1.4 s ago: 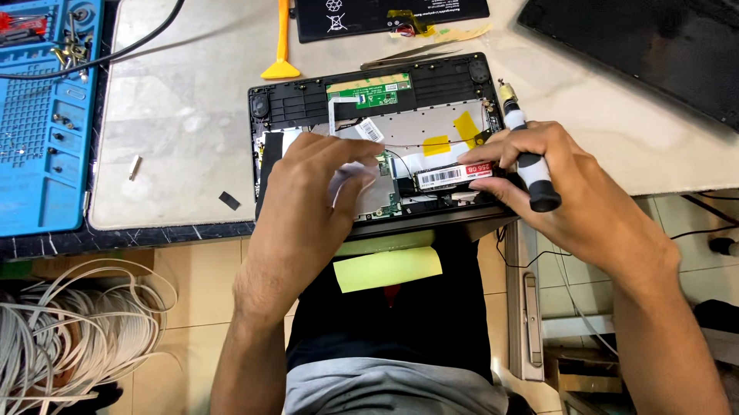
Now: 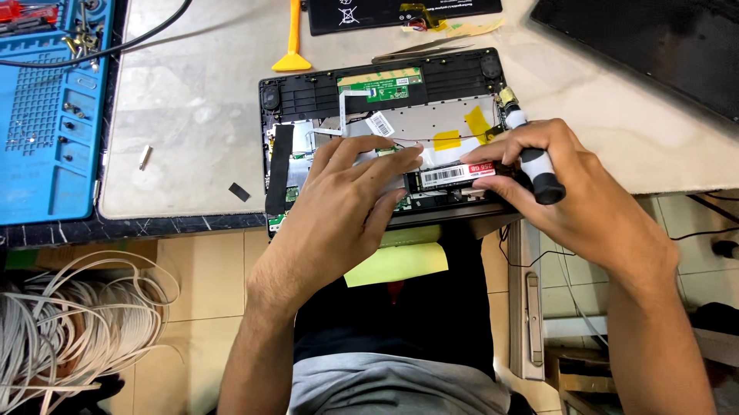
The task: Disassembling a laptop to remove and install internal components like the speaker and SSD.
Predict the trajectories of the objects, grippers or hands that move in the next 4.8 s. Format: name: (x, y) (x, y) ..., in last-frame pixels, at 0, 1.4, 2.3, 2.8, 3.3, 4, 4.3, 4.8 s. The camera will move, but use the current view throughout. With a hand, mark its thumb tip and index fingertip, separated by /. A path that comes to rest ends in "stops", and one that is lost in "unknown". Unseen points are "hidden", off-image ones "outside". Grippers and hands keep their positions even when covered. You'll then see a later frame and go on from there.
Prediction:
black and white precision screwdriver: (529, 150) (515, 148) (518, 145) (514, 148) (508, 151) (523, 150) (661, 134) (637, 150)
left hand: (399, 191)/(419, 150) (396, 185)/(420, 147) (393, 186)/(418, 154) (395, 188)/(419, 156) (394, 188)/(420, 157) (390, 189)/(417, 158) (399, 193)/(421, 157) (476, 168)/(472, 144)
right hand: (489, 187)/(509, 159) (478, 192)/(484, 152) (475, 185)/(502, 155) (475, 187)/(496, 157) (473, 188)/(486, 156) (479, 200)/(500, 163) (668, 152)/(637, 141) (717, 156)/(653, 167)

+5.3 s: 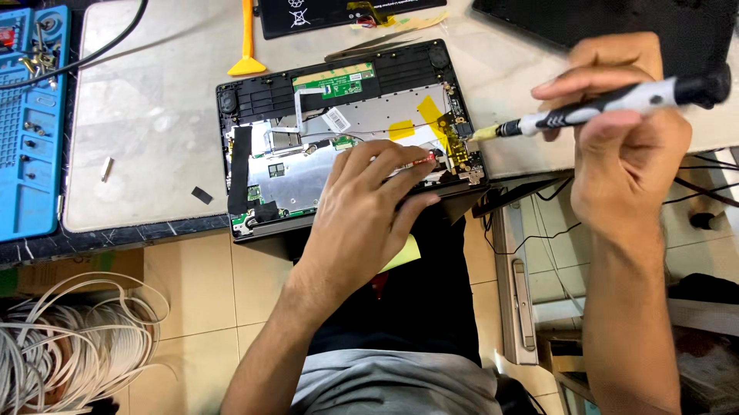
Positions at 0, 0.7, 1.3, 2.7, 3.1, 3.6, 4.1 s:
black and white precision screwdriver: (600, 108) (517, 92) (505, 94) (576, 81) (579, 93) (583, 99) (590, 112)
left hand: (438, 196)/(432, 163) (440, 196)/(432, 170) (439, 194)/(431, 170) (429, 170)/(417, 145) (425, 158)/(421, 145) (418, 153)/(420, 142) (426, 153)/(418, 147)
right hand: (617, 117)/(541, 88) (493, 99)/(547, 30) (480, 101)/(520, 32) (585, 67)/outside (616, 71)/(655, 28) (624, 79)/(670, 37) (641, 108)/(709, 29)

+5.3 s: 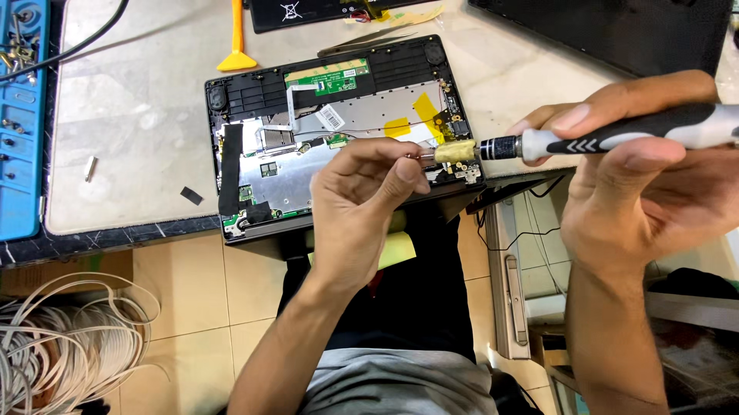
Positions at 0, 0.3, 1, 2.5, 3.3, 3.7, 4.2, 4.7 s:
black and white precision screwdriver: (589, 141) (576, 155) (594, 163) (595, 165) (595, 155) (599, 169) (600, 181) (596, 173)
tiny screw: (411, 156) (396, 156) (390, 154) (392, 148) (398, 141) (398, 151) (401, 159) (398, 159)
left hand: (411, 169)/(409, 155) (399, 171)/(397, 157) (381, 169)/(393, 153) (382, 160)/(389, 147) (381, 156)/(398, 137) (389, 162)/(396, 149) (395, 168)/(401, 157) (393, 169)/(400, 156)
right hand: (665, 149)/(637, 102) (593, 251)/(548, 139) (627, 185)/(717, 152) (611, 165)/(675, 159) (618, 159)/(696, 158) (620, 178)/(675, 146) (646, 202)/outside (566, 189)/(593, 153)

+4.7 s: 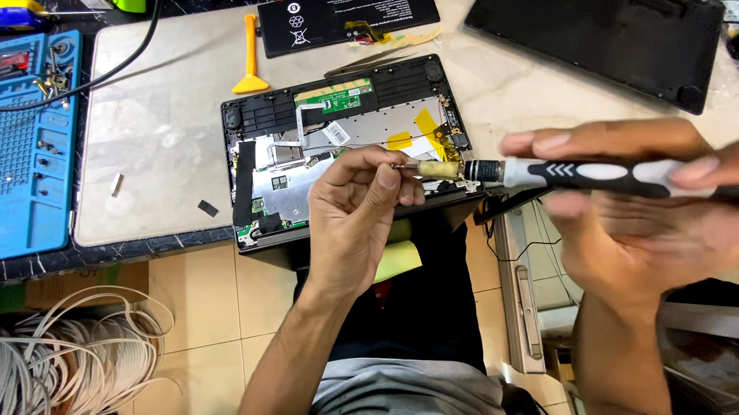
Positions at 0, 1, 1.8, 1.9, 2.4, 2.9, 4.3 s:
black and white precision screwdriver: (572, 174) (518, 105) (495, 106) (493, 107) (485, 110) (467, 107) (461, 111)
M.2 SSD with red and white label: hidden (406, 175) (410, 172) (419, 172) stops
left hand: (391, 176)/(398, 164) (435, 195)/(426, 177) (422, 182)/(422, 177) (416, 178)/(422, 175) (424, 175)/(427, 165) stops
right hand: (545, 189)/(569, 156) (481, 131)/(539, 39) (463, 136)/(501, 49) (462, 137)/(500, 52) (455, 138)/(485, 70) (437, 136)/(462, 94) (432, 143)/(461, 99)

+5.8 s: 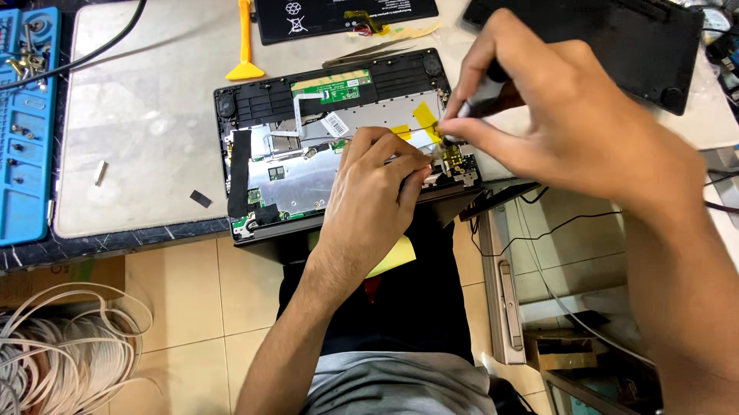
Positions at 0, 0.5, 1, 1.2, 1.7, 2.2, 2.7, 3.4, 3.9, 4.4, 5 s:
black and white precision screwdriver: (476, 104) (479, 97) (477, 103) (478, 104) (479, 102) (481, 98) (479, 99) (481, 103) (483, 111) (498, 102) (544, 89)
right hand: (445, 127)/(467, 90) (452, 127)/(471, 72) (440, 139)/(484, 84) (441, 136)/(472, 87) (459, 126)/(475, 91) (454, 131)/(473, 85) (443, 133)/(466, 80) (445, 126)/(468, 97) (443, 140)/(467, 103) (467, 124)/(507, 89) (516, 104)/(577, 67)

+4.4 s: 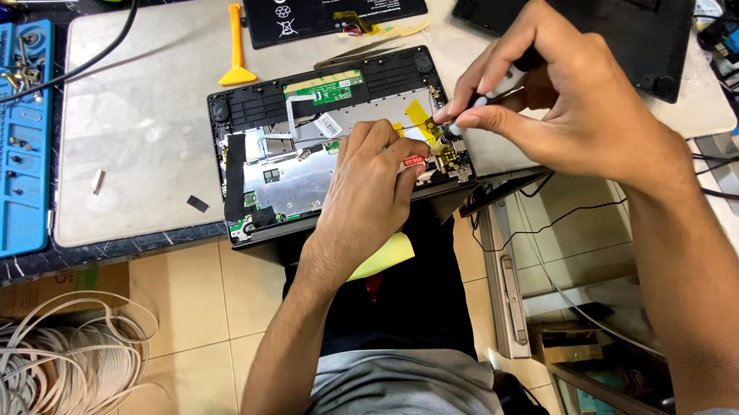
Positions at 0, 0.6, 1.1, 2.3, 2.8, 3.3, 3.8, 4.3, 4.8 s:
black and white precision screwdriver: (485, 97) (529, 82) (573, 114) (573, 133) (571, 142) (561, 156) (543, 161) (545, 168) (552, 175)
tiny screw: hidden hidden hidden (428, 142) (424, 152) (407, 164) (388, 166) (389, 168) (396, 173)
left hand: (419, 167)/(425, 148) (422, 165)/(423, 139) (424, 151)/(413, 139) (430, 151)/(424, 137) (419, 162)/(423, 149) (410, 176)/(407, 165) (392, 178)/(403, 165) (392, 180)/(403, 168) (405, 184)/(403, 167)
right hand: (455, 119)/(493, 84) (503, 98)/(560, 59) (606, 108)/(670, 111) (601, 135)/(663, 134) (610, 144)/(663, 137) (615, 161)/(663, 150) (566, 166)/(633, 157) (577, 179)/(640, 175) (590, 186)/(658, 184)

